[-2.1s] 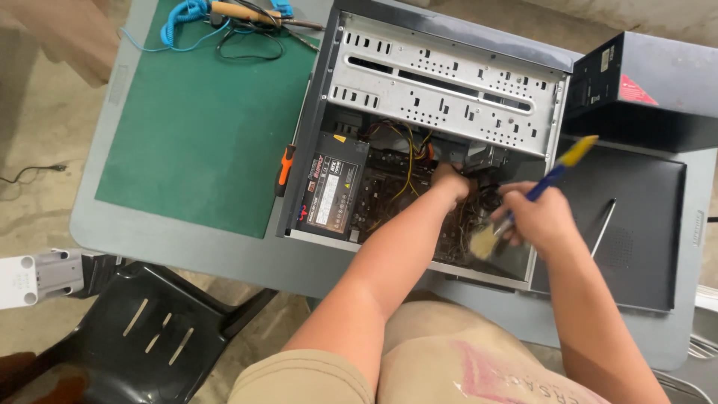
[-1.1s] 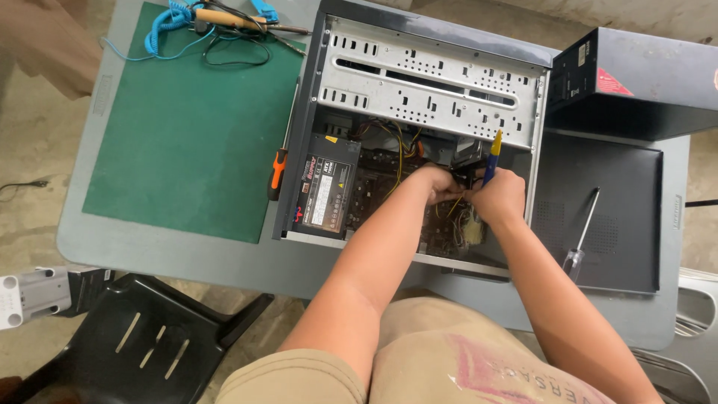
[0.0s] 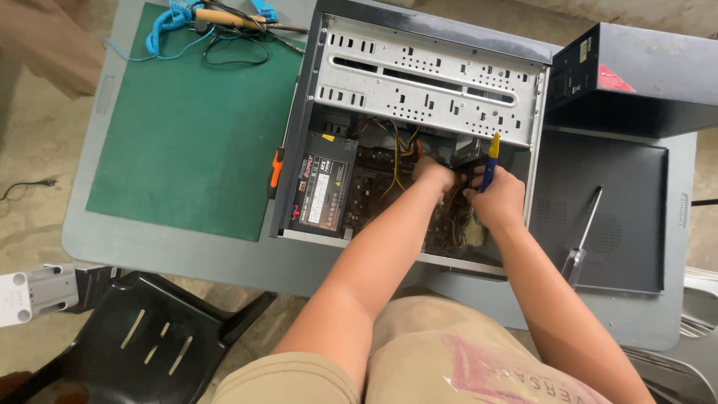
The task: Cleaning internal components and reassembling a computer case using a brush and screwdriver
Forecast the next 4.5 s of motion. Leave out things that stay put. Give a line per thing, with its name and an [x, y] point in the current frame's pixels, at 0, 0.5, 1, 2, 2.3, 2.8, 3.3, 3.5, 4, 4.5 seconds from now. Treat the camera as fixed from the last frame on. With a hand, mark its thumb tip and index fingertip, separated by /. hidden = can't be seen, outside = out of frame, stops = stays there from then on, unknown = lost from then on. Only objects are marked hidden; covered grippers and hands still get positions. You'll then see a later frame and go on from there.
left hand: [471, 188]/[462, 187] [460, 171]/[457, 177] [431, 160]/[439, 166] [454, 184]/[441, 166] [486, 180]/[447, 170] [464, 164]/[452, 167] [449, 162]/[454, 173] [454, 168]/[456, 176] [446, 150]/[451, 160] [460, 166]/[457, 169]

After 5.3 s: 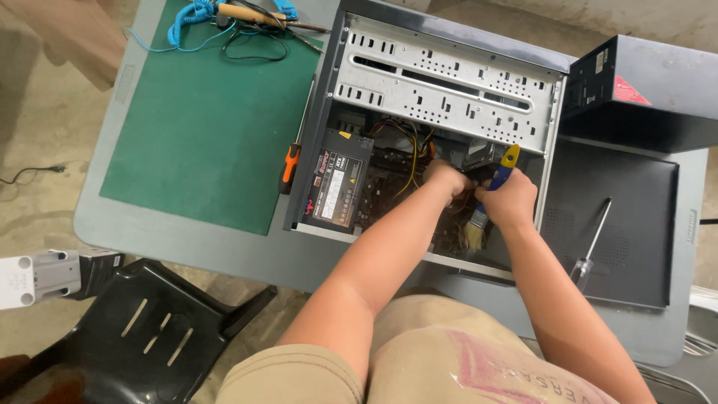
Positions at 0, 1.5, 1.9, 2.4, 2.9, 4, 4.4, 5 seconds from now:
left hand: [476, 185]/[457, 172] [471, 169]/[470, 169] [458, 158]/[461, 172] [475, 182]/[465, 164] [473, 165]/[455, 159] [465, 160]/[458, 169] stops

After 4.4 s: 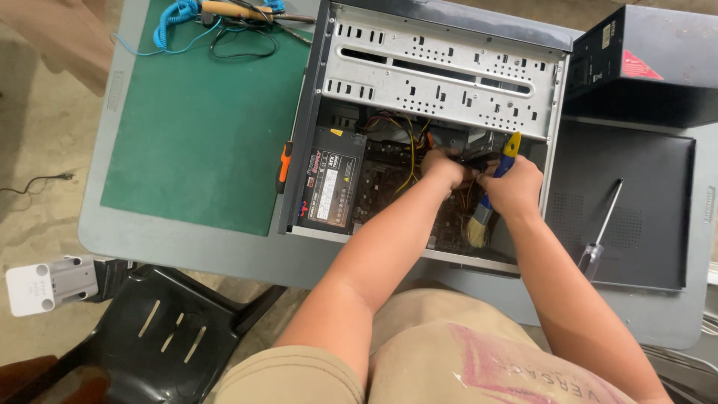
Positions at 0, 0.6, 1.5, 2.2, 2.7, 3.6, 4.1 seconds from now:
left hand: [460, 155]/[455, 166] [461, 156]/[458, 169] [467, 160]/[464, 175] [475, 161]/[471, 171] [475, 163]/[472, 168] [481, 167]/[474, 170] [473, 168]/[477, 153]

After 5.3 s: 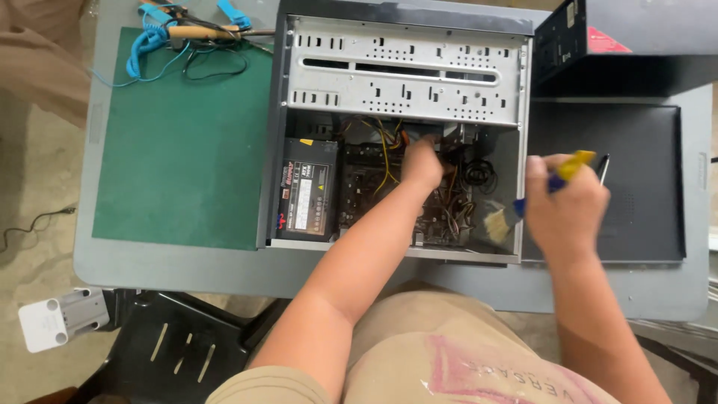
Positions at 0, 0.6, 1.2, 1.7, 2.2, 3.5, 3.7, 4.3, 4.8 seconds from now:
blue and yellow paintbrush: [538, 193] [555, 115] [638, 222] [645, 290] [623, 290] [546, 68] [425, 64] [609, 101] [585, 247]
clear-handled screwdriver: [604, 171] [604, 171] [604, 171] [604, 171] [604, 171] [604, 171] [604, 171] [604, 171] [597, 223]
left hand: [446, 164]/[438, 142] [429, 164]/[421, 147] [448, 169]/[440, 131] [451, 164]/[468, 139] [451, 150]/[469, 144] [445, 266]/[435, 256] [446, 264]/[436, 257] [455, 264]/[438, 253] [455, 260]/[443, 249]
right hand: [536, 159]/[536, 170] [555, 92]/[540, 108] [636, 199]/[604, 207] [648, 270]/[616, 272] [618, 270]/[595, 275] [524, 63]/[538, 73] [411, 72]/[413, 90] [584, 104]/[578, 119] [563, 255]/[579, 259]

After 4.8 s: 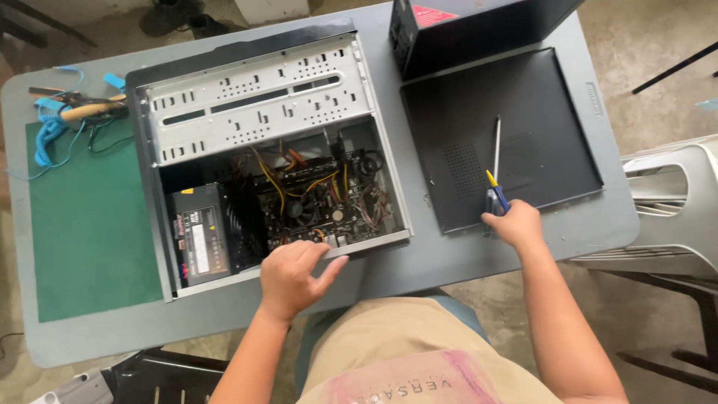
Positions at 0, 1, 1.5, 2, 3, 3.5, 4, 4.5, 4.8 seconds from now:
blue and yellow paintbrush: [501, 201] [442, 186] [452, 195] [425, 247] [430, 183] [465, 232] [584, 173] [564, 260] [654, 161]
clear-handled screwdriver: [495, 177] [118, 285] [157, 214] hidden hidden hidden hidden hidden hidden
black vented case side panel: [498, 139] [498, 139] [498, 139] [498, 139] [498, 139] [492, 158] [533, 113] [476, 119] [490, 132]
left hand: [341, 257]/[328, 250] [124, 300]/[126, 286] [177, 239]/[161, 226] [276, 239]/[285, 222] [359, 306]/[378, 299] [453, 111]/[428, 137] [470, 94]/[451, 140] [377, 93]/[381, 154] [398, 122]/[403, 178]
right hand: [483, 215]/[502, 214] [428, 188]/[432, 185] [441, 200]/[444, 197] [403, 244]/[404, 243] [404, 180]/[420, 178] [444, 220]/[459, 223] [614, 154]/[548, 158] [546, 239]/[528, 239] [610, 159]/[590, 167]

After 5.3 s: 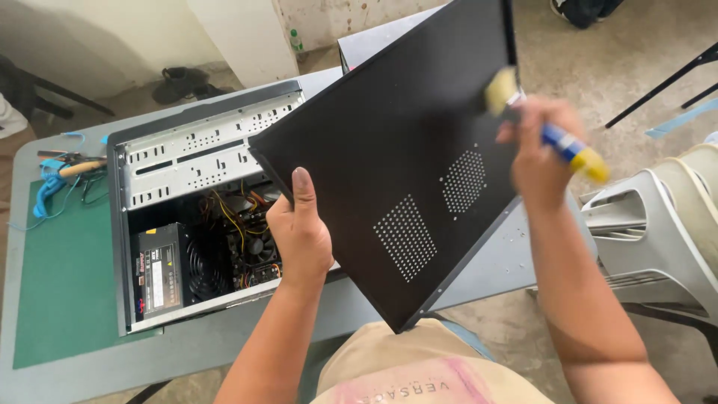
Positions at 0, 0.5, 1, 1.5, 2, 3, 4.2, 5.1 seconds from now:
blue and yellow paintbrush: [546, 128] [592, 75] [546, 167] [443, 172] [389, 37] [381, 233] [377, 237] [383, 263]
black vented case side panel: [402, 163] [386, 174] [367, 154] [172, 120] [258, 55] [287, 206] [282, 201] [274, 205]
left hand: [297, 179]/[318, 219] [301, 206]/[289, 246] [252, 189]/[244, 241] outside [129, 183]/[164, 200] [170, 284]/[172, 282] [149, 278]/[142, 268] [173, 338]/[160, 304]
right hand: [520, 117]/[506, 120] [565, 54]/[549, 61] [521, 151]/[518, 166] [438, 156]/[409, 150] [303, 55]/[307, 21] [346, 234]/[370, 211] [354, 229]/[357, 202] [354, 275]/[362, 217]

